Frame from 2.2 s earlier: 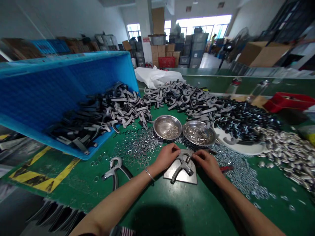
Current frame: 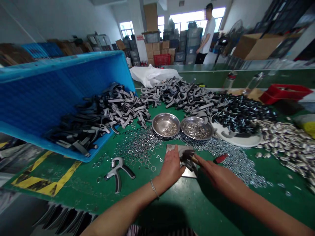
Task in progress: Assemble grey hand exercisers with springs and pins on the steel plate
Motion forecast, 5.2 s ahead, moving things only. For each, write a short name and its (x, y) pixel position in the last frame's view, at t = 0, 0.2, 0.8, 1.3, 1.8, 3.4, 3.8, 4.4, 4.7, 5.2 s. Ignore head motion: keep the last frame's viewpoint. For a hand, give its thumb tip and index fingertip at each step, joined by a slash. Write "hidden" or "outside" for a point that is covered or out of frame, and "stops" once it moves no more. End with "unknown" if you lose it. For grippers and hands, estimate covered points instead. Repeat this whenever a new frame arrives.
grey and black hand exerciser: (186, 163) (186, 161) (180, 161) (180, 161) (179, 162) stops
wooden-handled claw hammer: (215, 167) (216, 171) (196, 161) stops
red-handled pick tool: (220, 159) (220, 159) (226, 151) (190, 144) (185, 149) (206, 151) stops
left hand: (184, 166)/(179, 146) (185, 164)/(181, 145) (177, 164)/(177, 155) (177, 163)/(176, 154) (178, 163)/(176, 154) (171, 140)/(171, 137) (167, 128)/(166, 130) (165, 124)/(166, 125) (160, 144)/(160, 145) (154, 154)/(155, 154)

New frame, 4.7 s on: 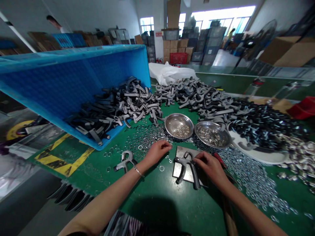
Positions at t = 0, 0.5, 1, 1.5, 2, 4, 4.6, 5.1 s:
wooden-handled claw hammer: (226, 203) (226, 203) (226, 203) (226, 203) (225, 193) (216, 176) (213, 170) (212, 174)
left hand: (172, 146)/(172, 147) (165, 155)/(165, 156) (187, 160)/(185, 160) (190, 161)/(187, 161) (186, 166)/(188, 162) (177, 128)/(178, 128) (186, 148)/(187, 151) (186, 149)/(186, 152)
right hand: (195, 157)/(195, 161) (191, 162)/(189, 164) (199, 172)/(188, 162) (202, 170)/(193, 163) (224, 206)/(224, 189) (217, 187)/(211, 187) (211, 178)/(208, 181) (212, 178)/(207, 179)

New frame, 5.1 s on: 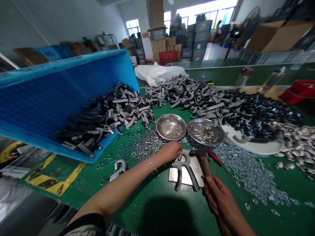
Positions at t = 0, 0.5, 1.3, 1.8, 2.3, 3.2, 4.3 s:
grey and black hand exerciser: (184, 167) (184, 168) (183, 168) (157, 170) hidden hidden hidden
wooden-handled claw hammer: (207, 174) (210, 173) (190, 163) (202, 177) (214, 191) (215, 195) (215, 195)
steel spring with chrome cap: hidden hidden hidden hidden hidden (277, 159) (184, 193)
left hand: (180, 150)/(180, 153) (182, 154)/(181, 153) (174, 162)/(173, 163) (147, 172)/(145, 169) (155, 156)/(160, 154) (160, 148)/(161, 147) (157, 157)/(161, 155)
right hand: (207, 178)/(203, 179) (209, 178)/(206, 178) (205, 170)/(205, 172) unknown

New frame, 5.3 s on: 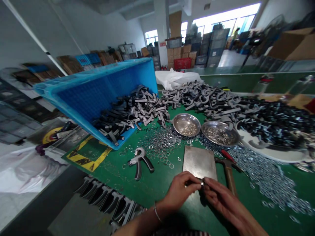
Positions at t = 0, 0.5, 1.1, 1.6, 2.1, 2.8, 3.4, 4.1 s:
steel spring with chrome cap: (200, 184) (198, 176) (208, 173) (207, 184) (162, 173) (185, 163) (192, 159) (204, 157)
short grey and black exerciser handle: hidden (160, 116) (173, 156) (194, 186) (166, 190) (191, 177) (199, 172) (210, 168)
left hand: (202, 186)/(200, 186) (158, 125)/(162, 123) (171, 155)/(175, 144) (198, 189)/(197, 177) (168, 174)/(171, 178) (191, 164)/(193, 166) (198, 161)/(198, 164) (212, 158)/(213, 168)
right hand: (204, 178)/(203, 182) (197, 178)/(194, 176) (206, 172)/(205, 171) (204, 182)/(205, 179) (174, 170)/(174, 172) (197, 170)/(192, 172) (216, 179)/(209, 168) (256, 135)/(261, 133)

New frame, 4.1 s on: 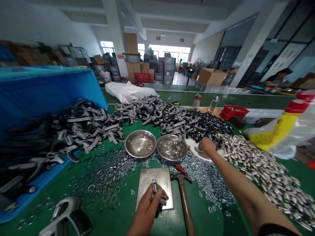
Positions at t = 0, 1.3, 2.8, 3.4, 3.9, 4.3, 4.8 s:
steel spring with chrome cap: (155, 186) (136, 198) (138, 214) (140, 208) (144, 220) (152, 195) (157, 177)
short grey and black exerciser handle: (160, 200) (144, 223) (143, 231) (145, 227) (151, 233) (152, 194) (149, 188)
black adjustment knob screw: (202, 142) (159, 215) (150, 230) (152, 222) (154, 231) hidden hidden
left hand: (161, 187)/(165, 196) (137, 206)/(145, 208) (142, 223)/(144, 225) (143, 214)/(148, 212) (146, 220)/(149, 221) (163, 182)/(158, 175) (172, 151)/(171, 149)
right hand: (198, 142)/(201, 140) (157, 224)/(152, 217) outside (146, 232)/(152, 232) (151, 225)/outside (182, 215)/(182, 214) (185, 212)/(186, 207)

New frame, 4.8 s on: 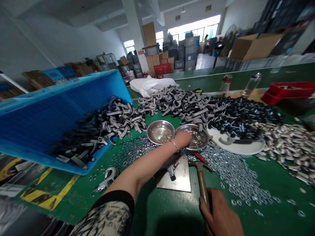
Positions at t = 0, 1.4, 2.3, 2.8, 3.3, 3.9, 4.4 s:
wooden-handled claw hammer: (203, 187) (206, 181) (201, 166) stops
steel spring with chrome cap: (176, 163) (175, 167) (176, 178) (187, 183) (199, 189) (184, 197) (180, 199)
short grey and black exerciser handle: (168, 171) (171, 172) (174, 188) (184, 198) (197, 210) (185, 234) (179, 235)
hooked grey and black exerciser handle: hidden hidden hidden (181, 119) (172, 127) (159, 221) (165, 216)
left hand: (192, 141)/(191, 139) (177, 180)/(172, 159) (176, 207)/(172, 165) (183, 122)/(182, 120) (167, 121)/(169, 117) (160, 201)/(160, 207) (163, 190)/(169, 198)
right hand: (203, 199)/(206, 195) (207, 195)/(205, 190) (182, 179)/(180, 178) unknown

